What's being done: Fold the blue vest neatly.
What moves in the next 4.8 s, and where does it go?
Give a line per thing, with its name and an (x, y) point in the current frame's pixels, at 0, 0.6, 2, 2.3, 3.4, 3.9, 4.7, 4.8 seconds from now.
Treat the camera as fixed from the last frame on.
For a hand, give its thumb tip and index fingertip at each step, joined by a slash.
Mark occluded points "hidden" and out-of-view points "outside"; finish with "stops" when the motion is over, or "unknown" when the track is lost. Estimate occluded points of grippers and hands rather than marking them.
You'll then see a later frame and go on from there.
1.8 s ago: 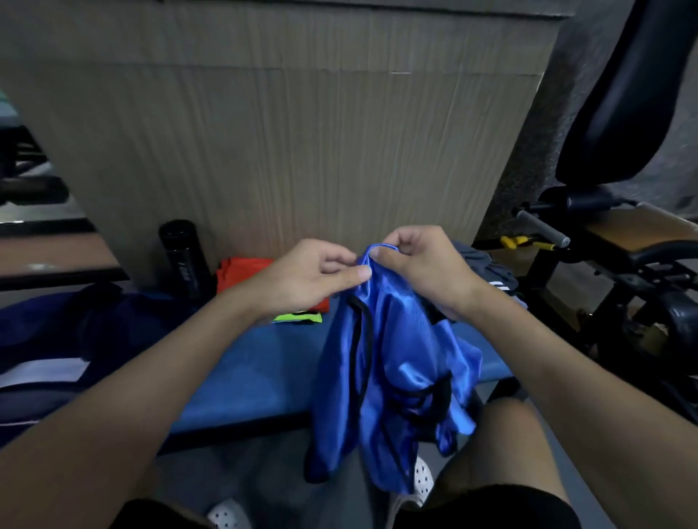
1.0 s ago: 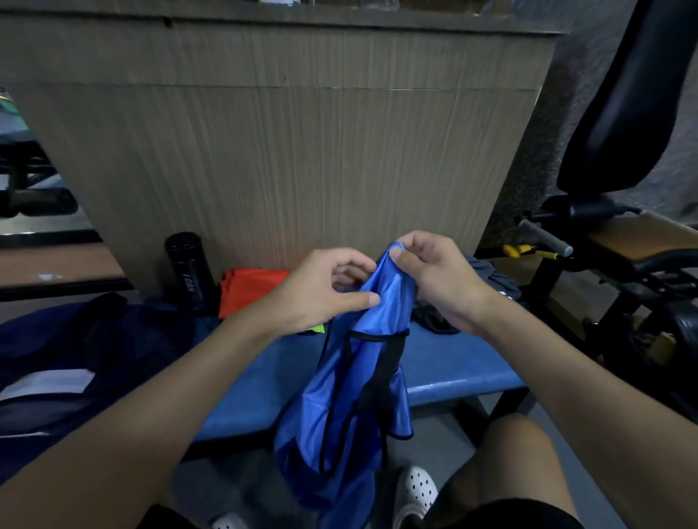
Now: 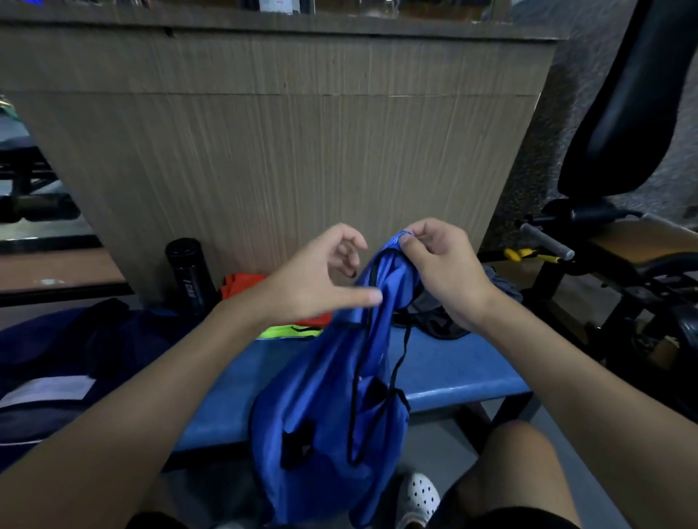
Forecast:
blue satin vest with black trim: (336, 398) (380, 396) (376, 406) (374, 401) (382, 390) (385, 389) (403, 375) (402, 375)
left hand: (382, 300)/(369, 258) (381, 246)/(378, 252) (377, 253)/(374, 256) (380, 288)/(377, 284) (394, 276)/(404, 275) (388, 268)/(396, 272) (383, 253)/(387, 247) (375, 248)/(384, 243)
right hand: (401, 235)/(397, 243) (398, 237)/(410, 237) (386, 248)/(384, 251) (401, 236)/(393, 244) (426, 234)/(415, 244) (429, 226)/(414, 236) (434, 220)/(418, 223) (433, 220)/(416, 223)

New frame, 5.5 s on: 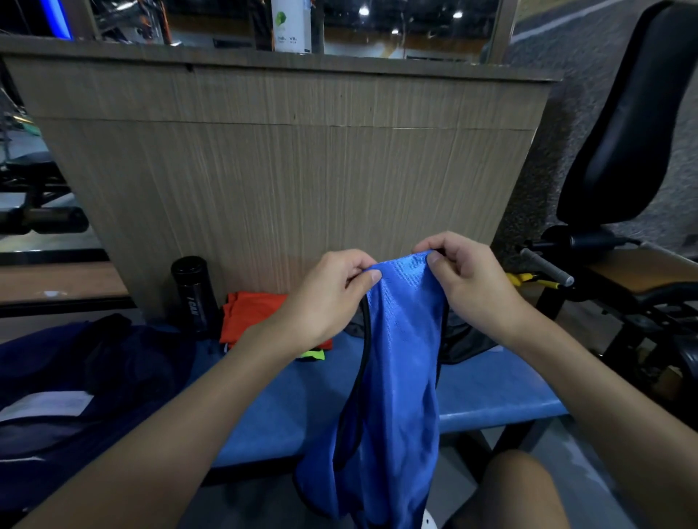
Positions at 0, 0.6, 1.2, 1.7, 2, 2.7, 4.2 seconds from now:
blue satin vest with black trim: (393, 398) (379, 406) (401, 377) (374, 390) (360, 386) (385, 399) (384, 397)
left hand: (374, 271)/(380, 282) (388, 279)/(394, 288) (370, 340)/(368, 346) (362, 305)/(359, 301) (363, 305)/(361, 296) (369, 262)/(354, 271) (364, 261)/(370, 273)
right hand: (427, 252)/(412, 256) (397, 272)/(397, 262) (457, 222)/(457, 234) (404, 290)/(401, 295) (387, 297)/(383, 308) (383, 299)/(376, 304) (389, 298)/(382, 300)

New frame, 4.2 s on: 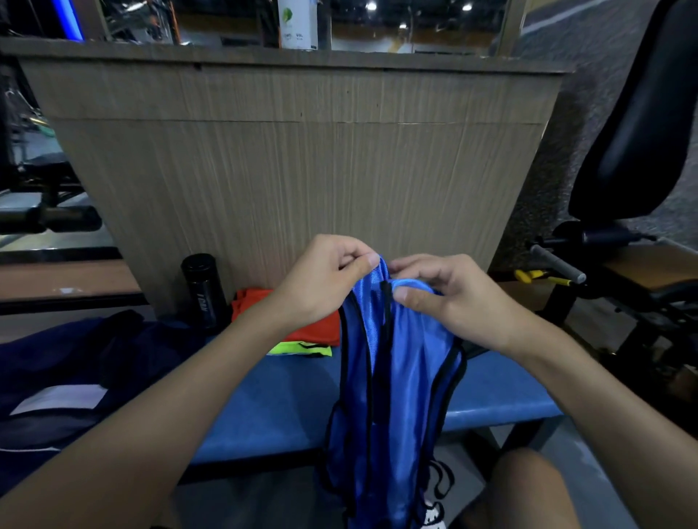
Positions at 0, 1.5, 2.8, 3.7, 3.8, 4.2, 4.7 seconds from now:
blue satin vest with black trim: (390, 393) (372, 393) (404, 388) (395, 381) (400, 382) (398, 390) (398, 395)
left hand: (371, 257)/(377, 269) (366, 287)/(373, 280) (349, 290)/(353, 286) (362, 275)/(345, 250) (356, 271)/(336, 246) (381, 268)/(360, 242) (391, 276)/(392, 297)
right hand: (395, 294)/(389, 297) (408, 288)/(397, 284) (405, 287)/(421, 293) (422, 262)/(416, 268) (423, 263)/(417, 267) (401, 271)/(405, 278) (384, 271)/(403, 276)

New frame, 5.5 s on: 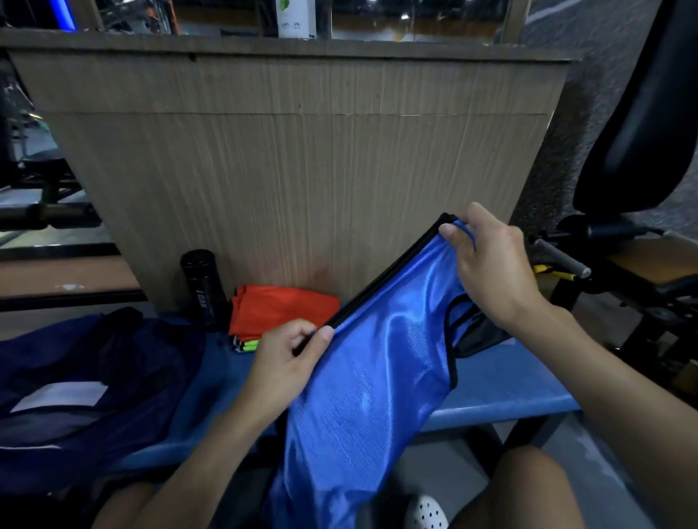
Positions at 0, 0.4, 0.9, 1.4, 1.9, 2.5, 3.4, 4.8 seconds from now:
blue satin vest with black trim: (369, 382) (325, 326) (414, 345) (417, 361) (392, 361) (370, 362) (359, 353) (364, 354)
left hand: (330, 328)/(327, 345) (341, 245)/(323, 255) (444, 298)/(428, 309) (445, 307)/(437, 307) (331, 321)/(333, 326) (273, 369)/(262, 357) (298, 348)/(295, 343) (287, 338)/(286, 337)
right hand: (447, 222)/(469, 244) (466, 236)/(479, 260) (517, 277)/(524, 287) (494, 314)/(518, 300) (396, 319)/(398, 309) (299, 365)/(299, 360) (300, 355)/(304, 351) (307, 368)/(304, 362)

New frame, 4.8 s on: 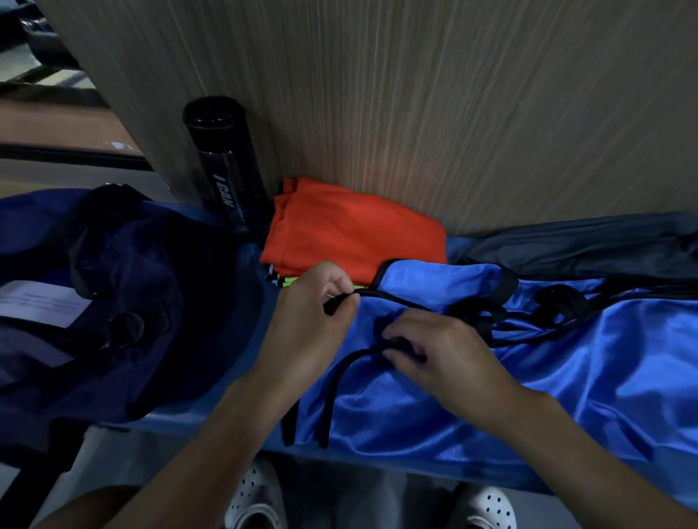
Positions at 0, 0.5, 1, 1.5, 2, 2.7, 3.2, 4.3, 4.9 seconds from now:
blue satin vest with black trim: (507, 365) (508, 366) (516, 369) (538, 368) (552, 363) (451, 405) (452, 409) (439, 404) (440, 393)
left hand: (357, 293)/(356, 294) (366, 297)/(375, 292) (391, 307)/(395, 289) (383, 277)/(394, 270) (385, 261)/(398, 255) (277, 313)/(272, 321) (252, 306)/(252, 321) (332, 342)/(333, 341) (355, 373)/(355, 317)
right hand: (383, 350)/(381, 338) (391, 335)/(388, 333) (400, 312)/(399, 277) (427, 321)/(423, 322) (441, 289)/(433, 282) (355, 333)/(347, 292) (398, 368)/(389, 321) (417, 354)/(417, 349) (462, 324)/(455, 319)

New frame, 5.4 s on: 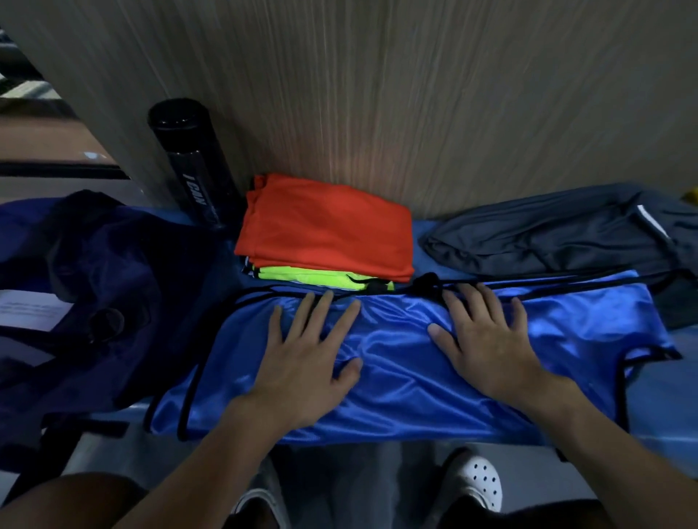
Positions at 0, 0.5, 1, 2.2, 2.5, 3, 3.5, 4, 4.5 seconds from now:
blue satin vest with black trim: (406, 362) (405, 360) (421, 354) (500, 362) (490, 361) (502, 354) (440, 366) (414, 366) (391, 368)
left hand: (360, 355)/(356, 297) (452, 296)/(440, 298) (468, 269)/(459, 270) (641, 265)/(632, 262) (636, 280)/(631, 252) (638, 259)/(661, 254) (489, 277)/(508, 283) (516, 344)/(511, 301) (464, 321)/(464, 305)
right hand: (431, 326)/(447, 301) (505, 320)/(496, 296) (528, 284)/(526, 277) (671, 323)/(675, 333) (640, 338)/(661, 328) (644, 327)/(673, 313) (555, 369)/(551, 359) (543, 371)/(564, 335) (537, 370)/(539, 330)

